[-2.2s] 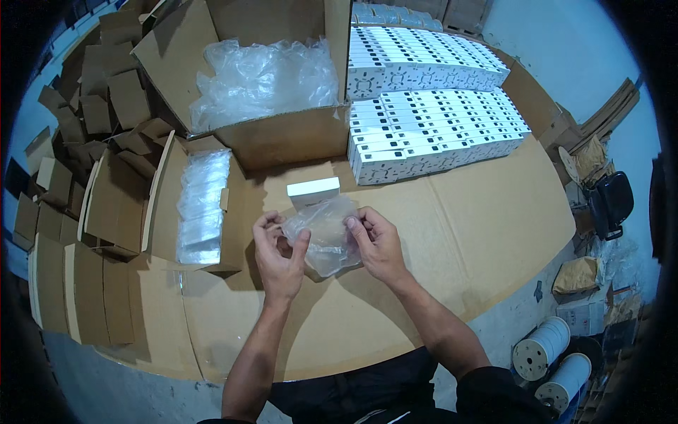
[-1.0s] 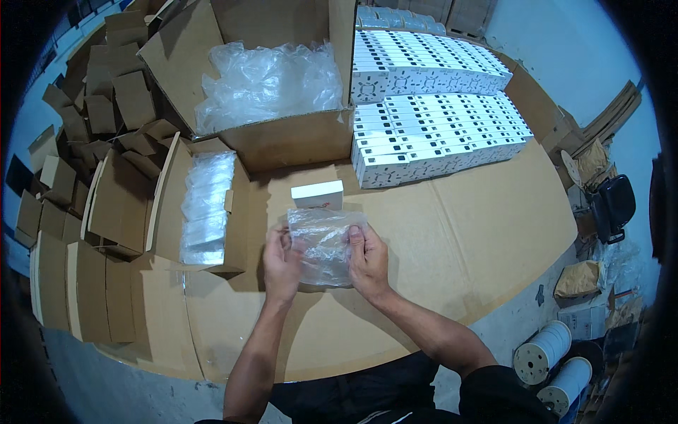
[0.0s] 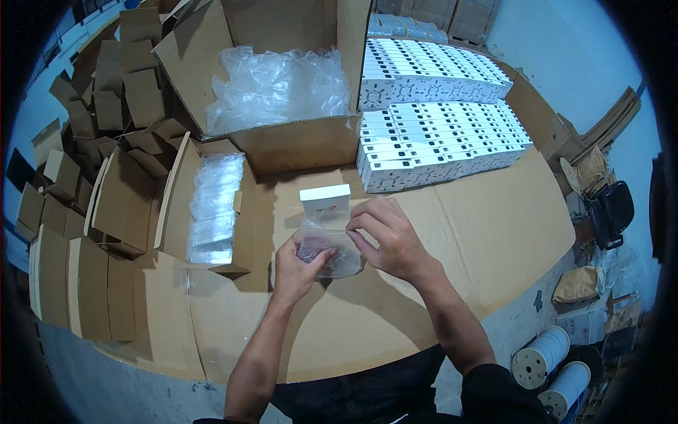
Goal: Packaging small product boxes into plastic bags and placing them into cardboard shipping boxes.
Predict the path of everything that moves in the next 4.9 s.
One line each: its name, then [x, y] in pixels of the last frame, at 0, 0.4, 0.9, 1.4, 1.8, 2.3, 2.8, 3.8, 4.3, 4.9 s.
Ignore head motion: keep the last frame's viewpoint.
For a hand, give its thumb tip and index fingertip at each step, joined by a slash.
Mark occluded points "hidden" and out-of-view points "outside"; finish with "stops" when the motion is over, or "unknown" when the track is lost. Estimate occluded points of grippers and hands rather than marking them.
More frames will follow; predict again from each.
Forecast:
clear plastic bag: [329, 249] [326, 252] [327, 249] [322, 241] [331, 247] [324, 245] [322, 245] [315, 241] [318, 236] [314, 224]
small white product box: [325, 202] [325, 202] [325, 202] [325, 202] [340, 177] [332, 181] [335, 204] [314, 222] stops
left hand: [335, 252]/[324, 237] [338, 260]/[325, 239] [339, 263]/[320, 238] [336, 263]/[316, 238] [341, 271]/[324, 244] [335, 266]/[317, 237] [332, 262]/[314, 233] [308, 230]/[303, 223] [290, 224]/[292, 213] [278, 220]/[283, 210]
right hand: [355, 234]/[356, 226] [338, 247]/[336, 237] [337, 243]/[303, 216] [352, 205]/[339, 186] [366, 188]/[372, 181] [366, 191]/[373, 190] [366, 195]/[371, 190] [329, 222]/[325, 221] [348, 204]/[332, 197] [348, 206]/[329, 199]

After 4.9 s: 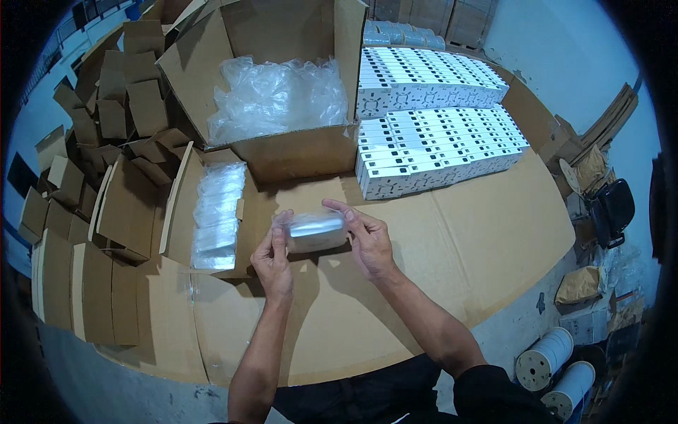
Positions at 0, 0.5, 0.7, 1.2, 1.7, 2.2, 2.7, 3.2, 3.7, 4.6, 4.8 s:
clear plastic bag: [315, 230] [312, 231] [314, 230] [319, 239] [317, 238] [317, 238] [317, 233] [322, 240] [323, 234] [216, 230] [210, 236]
small white product box: [316, 233] [315, 235] [317, 234] [320, 242] [319, 242] [320, 241] [330, 234] [324, 240] [325, 233] [223, 232] [214, 238]
left hand: [279, 227]/[285, 217] [270, 226]/[282, 213] [300, 230]/[291, 211] [307, 238]/[307, 234] [300, 230]/[296, 231] [300, 230]/[295, 233] [328, 249]/[329, 238] [321, 244]/[313, 224] [320, 264]/[296, 233] [327, 322]/[297, 290] [328, 322]/[299, 289]
right hand: [348, 212]/[329, 206] [325, 243]/[327, 200] [329, 243]/[327, 202] [338, 231]/[333, 227] [337, 223]/[345, 225] [336, 237]/[328, 227] [337, 234]/[330, 221] [342, 236]/[334, 220] [349, 234]/[348, 222] [252, 239]/[249, 220] [245, 245]/[227, 220]

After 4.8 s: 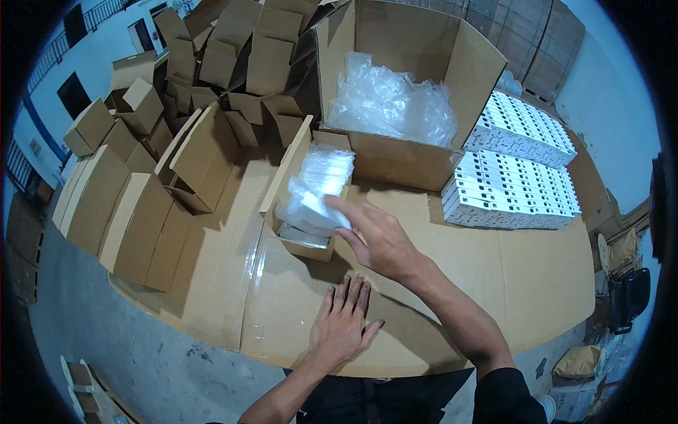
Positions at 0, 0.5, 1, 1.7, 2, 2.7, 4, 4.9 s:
clear plastic bag: [311, 211] [303, 223] [305, 230] [305, 230] hidden hidden hidden hidden
small white product box: [317, 214] [305, 226] [305, 231] [305, 231] hidden hidden hidden hidden
narrow cardboard shipping box: [315, 193] [315, 193] [315, 193] [315, 193] [312, 193] [403, 293] [412, 292] [422, 292]
left hand: [382, 322]/[364, 285] [382, 323]/[363, 287] [380, 321]/[363, 285] [343, 266]/[274, 246] [325, 232]/[271, 221] [349, 315]/[332, 269] [357, 290]/[356, 281] [357, 309]/[356, 290]
right hand: [343, 230]/[337, 202] [326, 228]/[296, 210] [311, 262]/[302, 222] [416, 284]/[425, 238] [429, 317]/[446, 278] [434, 319]/[463, 285] [434, 312]/[445, 308] [409, 346]/[412, 325]

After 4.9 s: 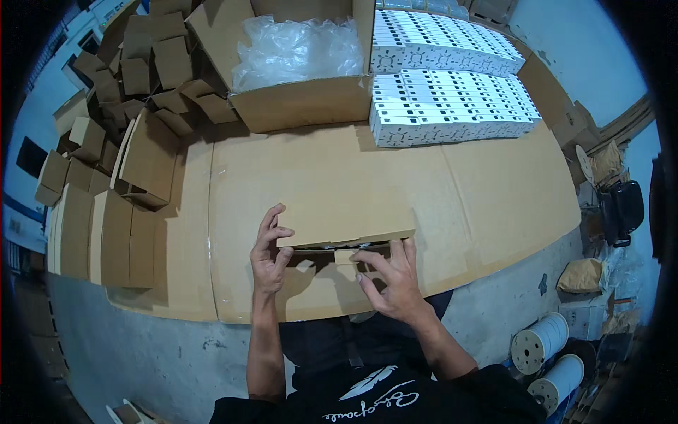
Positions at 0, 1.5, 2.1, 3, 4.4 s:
left hand: [294, 250]/[292, 232] [289, 250]/[288, 237] [289, 250]/[288, 236] [337, 258]/[322, 243] [314, 247]/[306, 231]
right hand: [362, 279]/[358, 256] [367, 277]/[363, 255] [404, 239]/[405, 233] [358, 257]/[361, 249] [396, 234]/[399, 226]

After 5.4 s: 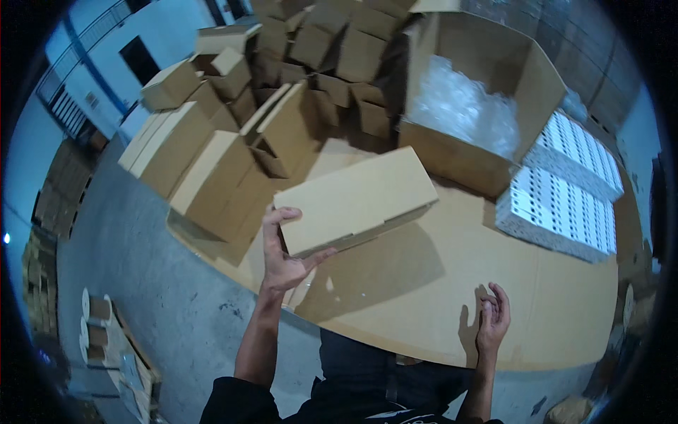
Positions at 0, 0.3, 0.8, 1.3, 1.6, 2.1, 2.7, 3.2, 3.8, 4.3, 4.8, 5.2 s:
narrow cardboard shipping box: [356, 204] [233, 153] [197, 155] [196, 149] [193, 149] [192, 155] stops
narrow cardboard shipping box: [288, 131] [288, 131] [288, 131] [288, 131] [288, 131] [288, 131] [300, 131] [353, 182] [392, 226] [379, 190] [381, 176] [381, 175]
left hand: [337, 254]/[297, 213] [223, 205]/[174, 185] [186, 188]/[153, 184] [186, 180]/[151, 179] [182, 181]/[146, 182] [301, 131]/[284, 104] [288, 120]/[286, 104] [317, 172]/[329, 162] [350, 207]/[360, 188] [382, 258]/[356, 217] [390, 236]/[355, 194] [394, 273]/[382, 245]
right hand: [487, 304]/[494, 286] [489, 300]/[494, 285] [491, 297]/[495, 284] [493, 298]/[494, 287] [491, 299]/[492, 288] [490, 307]/[494, 293] [490, 309]/[494, 295] [461, 287]/[467, 268] [403, 294]/[409, 275] [385, 251]/[386, 243] [387, 230]/[387, 218] [425, 265]/[435, 240]

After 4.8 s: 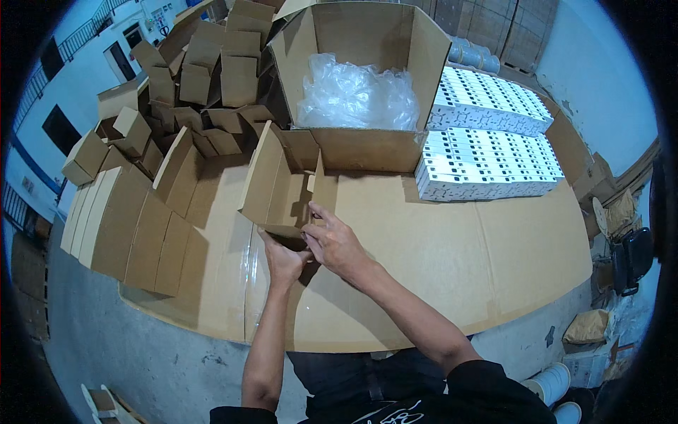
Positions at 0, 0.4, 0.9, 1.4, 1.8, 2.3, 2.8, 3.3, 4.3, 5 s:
small white product box: [442, 117] [442, 117] [442, 117] [442, 117] [442, 117] [437, 115] [448, 131] [382, 210] [383, 194] [377, 204]
left hand: [316, 244]/[270, 214] [333, 276]/[310, 255] [372, 231]/[371, 213] [370, 209]/[369, 194] [375, 212]/[373, 195] [375, 214]/[373, 196] [369, 205]/[367, 191] [359, 196]/[364, 200] [367, 200]/[356, 181] [375, 82]/[377, 70]
right hand: [309, 239]/[304, 228] [359, 260]/[359, 234] [489, 216]/[497, 194] [466, 136]/[471, 110] [441, 121]/[444, 104] [442, 122]/[444, 108] [459, 139]/[460, 128] [399, 217]/[399, 205] [404, 214]/[412, 199] [409, 248]/[416, 222]

